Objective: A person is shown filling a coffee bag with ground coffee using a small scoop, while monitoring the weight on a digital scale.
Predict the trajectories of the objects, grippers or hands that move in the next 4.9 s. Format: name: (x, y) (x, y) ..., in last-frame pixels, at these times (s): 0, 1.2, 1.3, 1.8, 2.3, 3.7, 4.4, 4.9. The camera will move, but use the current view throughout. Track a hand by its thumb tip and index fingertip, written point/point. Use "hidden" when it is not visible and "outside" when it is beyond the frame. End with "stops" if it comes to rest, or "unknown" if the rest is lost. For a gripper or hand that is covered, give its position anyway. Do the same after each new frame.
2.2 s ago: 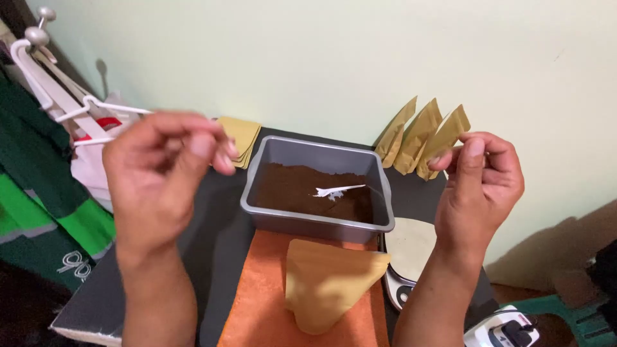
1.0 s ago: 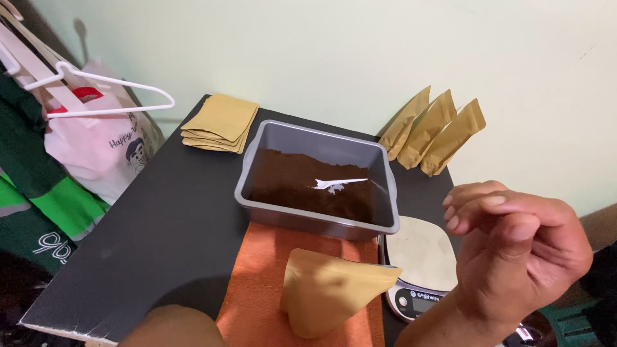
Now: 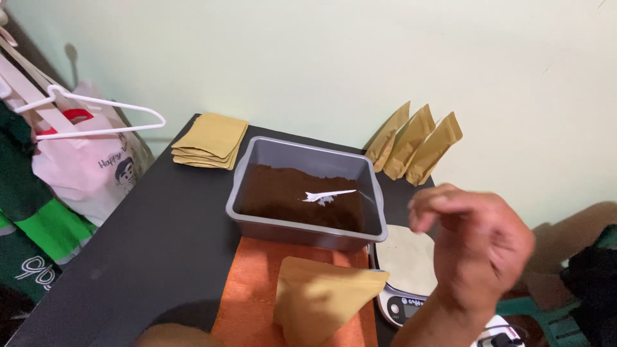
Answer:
right hand: (477, 218)/(437, 204) (357, 184)/(373, 167) (357, 183)/(372, 167) (348, 194)/(364, 172) (354, 191)/(379, 169) (352, 190)/(382, 163) (349, 192)/(366, 171) (348, 192)/(362, 173)

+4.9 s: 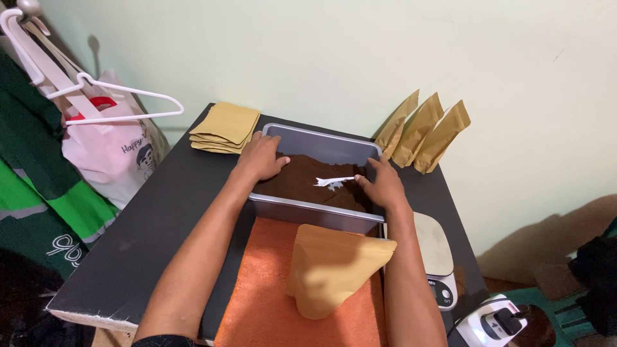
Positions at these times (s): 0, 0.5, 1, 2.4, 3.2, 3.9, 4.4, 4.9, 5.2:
white plastic spoon: (335, 180) (335, 180) (335, 180) (324, 170) (324, 172) (324, 171) (323, 174) stops
left hand: (287, 160)/(277, 139) (287, 154)/(278, 152) (291, 148)/(278, 157) (287, 158)/(282, 161) (289, 157)/(282, 159) (290, 160)/(283, 160) (293, 169)/(284, 160) (272, 145)/(267, 131) (267, 146)/(260, 129)
right hand: (356, 177)/(370, 159) (359, 174)/(368, 161) (335, 199)/(343, 189) (335, 171)/(336, 170) (332, 172)/(334, 171) (333, 170)/(333, 171) (337, 170)/(335, 170) (336, 175)/(333, 174) (330, 171)/(330, 172)

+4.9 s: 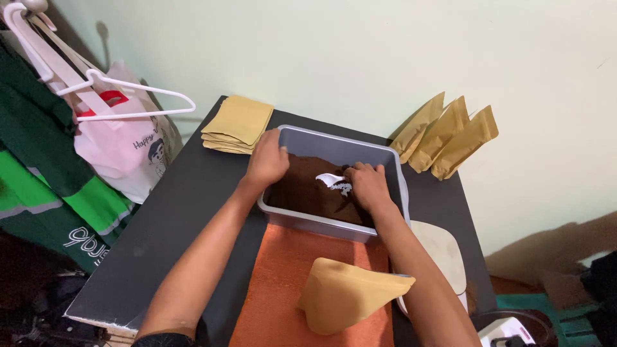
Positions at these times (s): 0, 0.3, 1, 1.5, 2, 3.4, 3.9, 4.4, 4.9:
white plastic spoon: (336, 179) (334, 178) (334, 186) (337, 188) (340, 187) (339, 186) (338, 186) (347, 163) (325, 181)
right hand: (351, 181)/(348, 179) (345, 178)/(345, 178) (336, 185)/(339, 186) (337, 188)/(339, 189) (347, 186)/(342, 185) (343, 184)/(343, 186) (342, 184)/(343, 186) (357, 169)/(355, 168) (339, 179)/(332, 177)

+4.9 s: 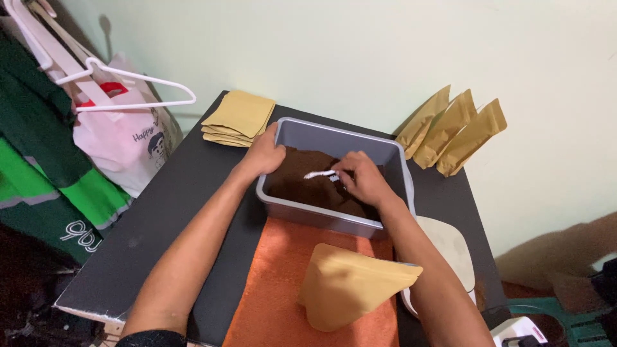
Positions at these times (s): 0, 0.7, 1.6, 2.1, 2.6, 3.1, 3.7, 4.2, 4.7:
white plastic spoon: (327, 173) (326, 161) (341, 198) (367, 185) (366, 191) (368, 191) (368, 191) (369, 191) (367, 178)
filled kraft paper pouch: (354, 284) (354, 284) (354, 284) (354, 284) (373, 298) (379, 74) (402, 108) (402, 115) (396, 113)
left hand: (284, 148)/(277, 125) (282, 148)/(276, 124) (282, 145)/(277, 124) (358, 241)/(347, 225) (365, 268)/(339, 263) outside/(402, 5) (413, 74)/(414, 74) (414, 99)/(408, 98) (358, 99)/(345, 106)
right hand: (340, 171)/(334, 169) (339, 160)/(332, 160) (352, 190)/(354, 190) (376, 177)/(378, 181) (376, 182)/(377, 189) (379, 186)/(381, 192) (374, 188)/(379, 187) (375, 188)/(381, 189) (373, 172)/(379, 173)

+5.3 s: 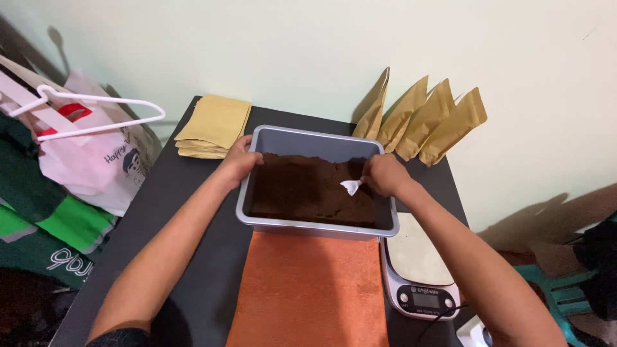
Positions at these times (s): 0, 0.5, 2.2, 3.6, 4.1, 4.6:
gray plastic tub of ground coffee: (317, 181) (322, 204) (324, 214) stops
white plastic spoon: (355, 184) (358, 197) (325, 205) (372, 202) (370, 222) (372, 236)
left hand: (261, 165)/(259, 141) (261, 187)/(262, 148) unknown
right hand: (362, 178)/(364, 176) (368, 192)/(369, 192) (333, 192)/(337, 195) (374, 196)/(377, 194) (376, 209)/(381, 209) (374, 226)/(375, 226)

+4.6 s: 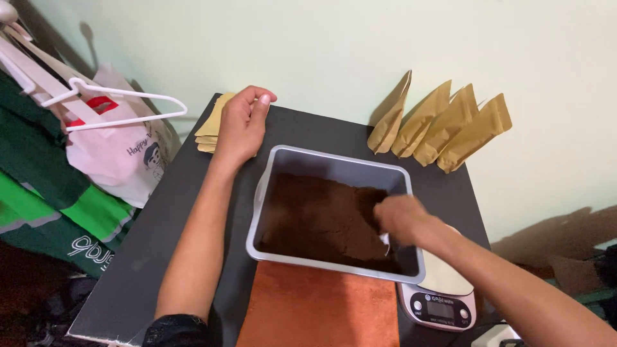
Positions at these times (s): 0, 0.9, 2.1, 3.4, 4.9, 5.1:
white plastic spoon: (385, 238) (368, 207) (345, 218) (314, 195) (323, 184) (346, 188)
left hand: (264, 101)/(275, 100) (306, 155)/(304, 145) (305, 148)/(301, 155) (292, 138)/(291, 147) (281, 143)/(288, 139) (282, 144)/(289, 141)
right hand: (386, 228)/(388, 228) (368, 203)/(372, 204) (346, 208)/(351, 211) (321, 186)/(328, 188) (331, 177)/(334, 180) (352, 187)/(355, 188)

